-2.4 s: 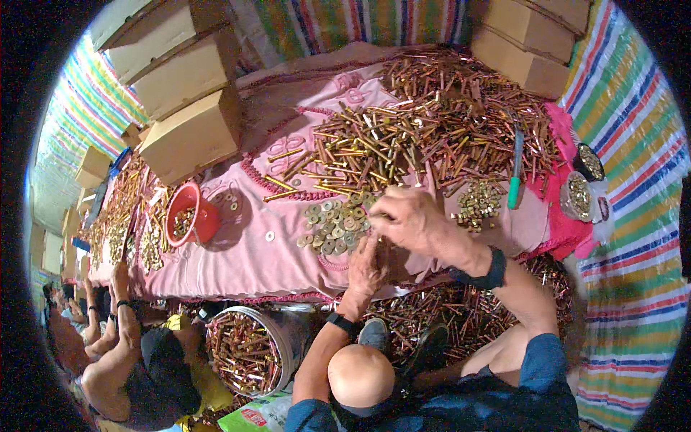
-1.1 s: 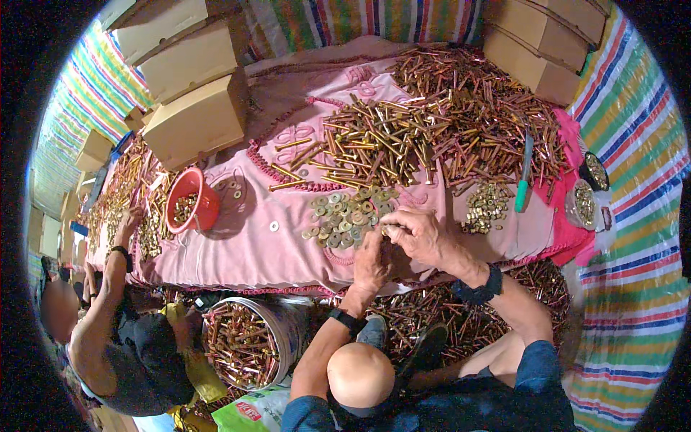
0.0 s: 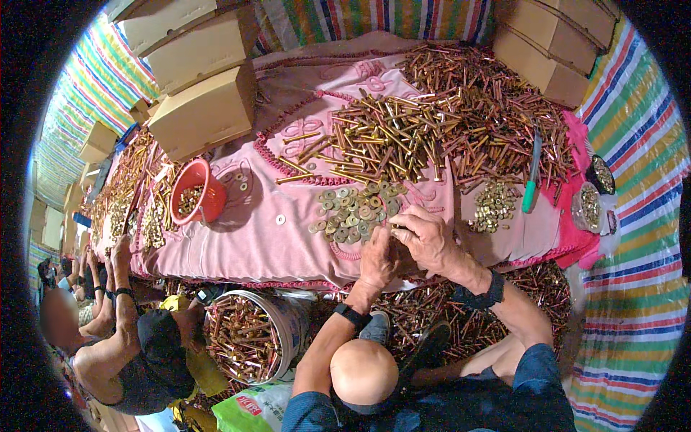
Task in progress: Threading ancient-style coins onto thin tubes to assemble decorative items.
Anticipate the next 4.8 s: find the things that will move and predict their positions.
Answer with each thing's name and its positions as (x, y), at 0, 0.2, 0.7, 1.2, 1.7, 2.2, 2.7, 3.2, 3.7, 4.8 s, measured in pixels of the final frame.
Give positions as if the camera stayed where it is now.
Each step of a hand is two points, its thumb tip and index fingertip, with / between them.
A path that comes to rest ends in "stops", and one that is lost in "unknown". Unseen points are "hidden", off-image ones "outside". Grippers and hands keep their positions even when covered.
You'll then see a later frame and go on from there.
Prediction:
brass bolt with copper-coloured sleeve: (390, 230) (391, 231) (392, 231) (392, 235) (389, 233) (424, 254) hidden hidden hidden hidden
left hand: (396, 248)/(391, 233) (396, 248)/(391, 235) (397, 249)/(393, 235) (395, 252)/(395, 236) (398, 253)/(395, 235) (397, 239)/(391, 233) (428, 246)/(424, 236) (359, 272)/(361, 258) (342, 270)/(340, 265) (309, 333)/(324, 331)
right hand: (393, 232)/(395, 221) (393, 233)/(396, 219) (390, 235)/(394, 220) (390, 237)/(398, 227) (390, 237)/(398, 228) (423, 229)/(433, 234) (459, 263)/(465, 264) (518, 241)/(519, 242) (562, 267)/(563, 270) (506, 318)/(509, 309)

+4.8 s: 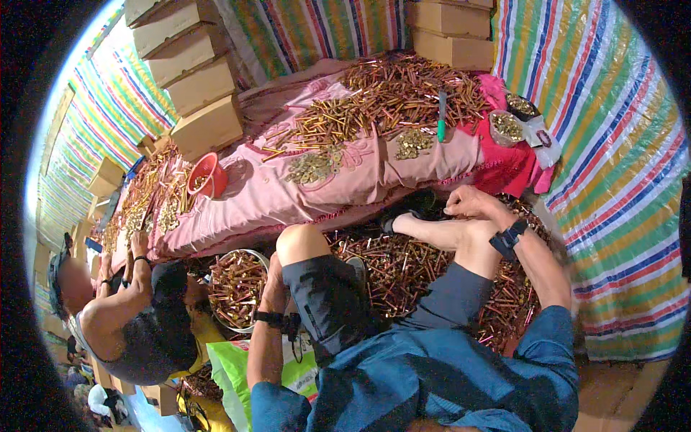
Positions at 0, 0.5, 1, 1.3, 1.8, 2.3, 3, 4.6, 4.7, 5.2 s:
bunch of long brass bolts: hidden hidden hidden hidden hidden hidden (342, 132) (332, 139) (332, 144) (355, 148)
left hand: (290, 246)/(301, 247) (285, 250)/(298, 247) (293, 249)/(304, 248) (293, 251)/(307, 252) (259, 243)/(275, 256) (259, 238)/(265, 248) (319, 210)/(317, 213) (338, 151)/(326, 139) (341, 155)/(331, 142) (354, 163)/(349, 143)
right hand: (447, 213)/(450, 210) (437, 215)/(440, 216) (427, 221)/(433, 225) (415, 237)/(416, 233) (418, 232)/(416, 226) (421, 233)/(420, 227) (424, 243)/(424, 240) (335, 139)/(332, 128) (339, 143)/(335, 132) (357, 144)/(353, 133)

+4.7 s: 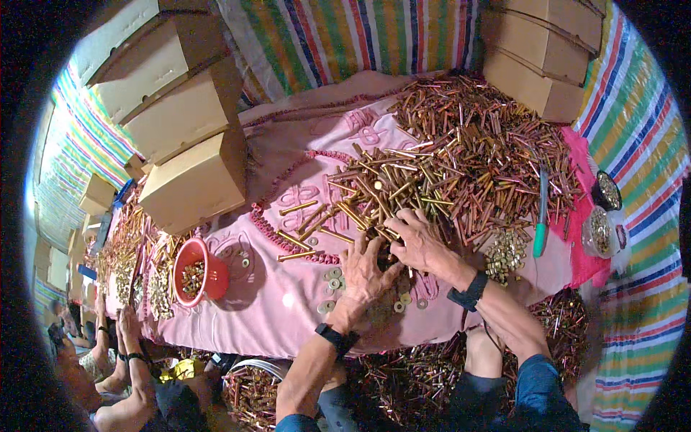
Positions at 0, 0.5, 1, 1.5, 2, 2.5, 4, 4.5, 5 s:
bunch of long brass bolts: (384, 240) (420, 257) (421, 265) stops
brass bolt with copper-coloured sleeve: hidden hidden hidden hidden (401, 324) (397, 314) (412, 308) (417, 312) (411, 308)
left hand: (399, 266)/(383, 239) (420, 289)/(416, 254) (355, 320)/(351, 303) (392, 336)/(392, 330) (408, 321)/(402, 319) (400, 317)/(396, 316) (416, 312)/(416, 305) stops
right hand: (397, 244)/(392, 224) (426, 254)/(421, 233) (448, 247)/(436, 230) (461, 243)/(447, 231) (414, 314)/(403, 304) (429, 311)/(423, 301) (456, 214)/(455, 212) (391, 204)/(391, 195) (420, 254)/(417, 221)

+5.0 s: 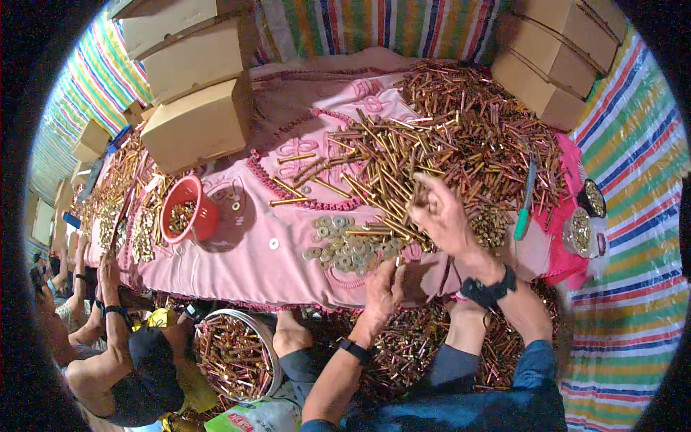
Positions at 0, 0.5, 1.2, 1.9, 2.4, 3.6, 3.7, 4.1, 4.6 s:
small brass nut: hidden hidden (478, 242) (406, 252) (403, 251) hidden hidden hidden hidden
left hand: (405, 267)/(402, 261) (403, 268)/(398, 248) (404, 265)/(402, 258) (404, 272)/(402, 253) (402, 278)/(402, 252) (399, 282)/(404, 259) (400, 281)/(405, 262) stops
right hand: (415, 207)/(416, 177) (405, 267)/(399, 249) (469, 252)/(471, 248) (412, 259)/(410, 251) (411, 262)/(406, 250) (407, 263)/(408, 254) stops

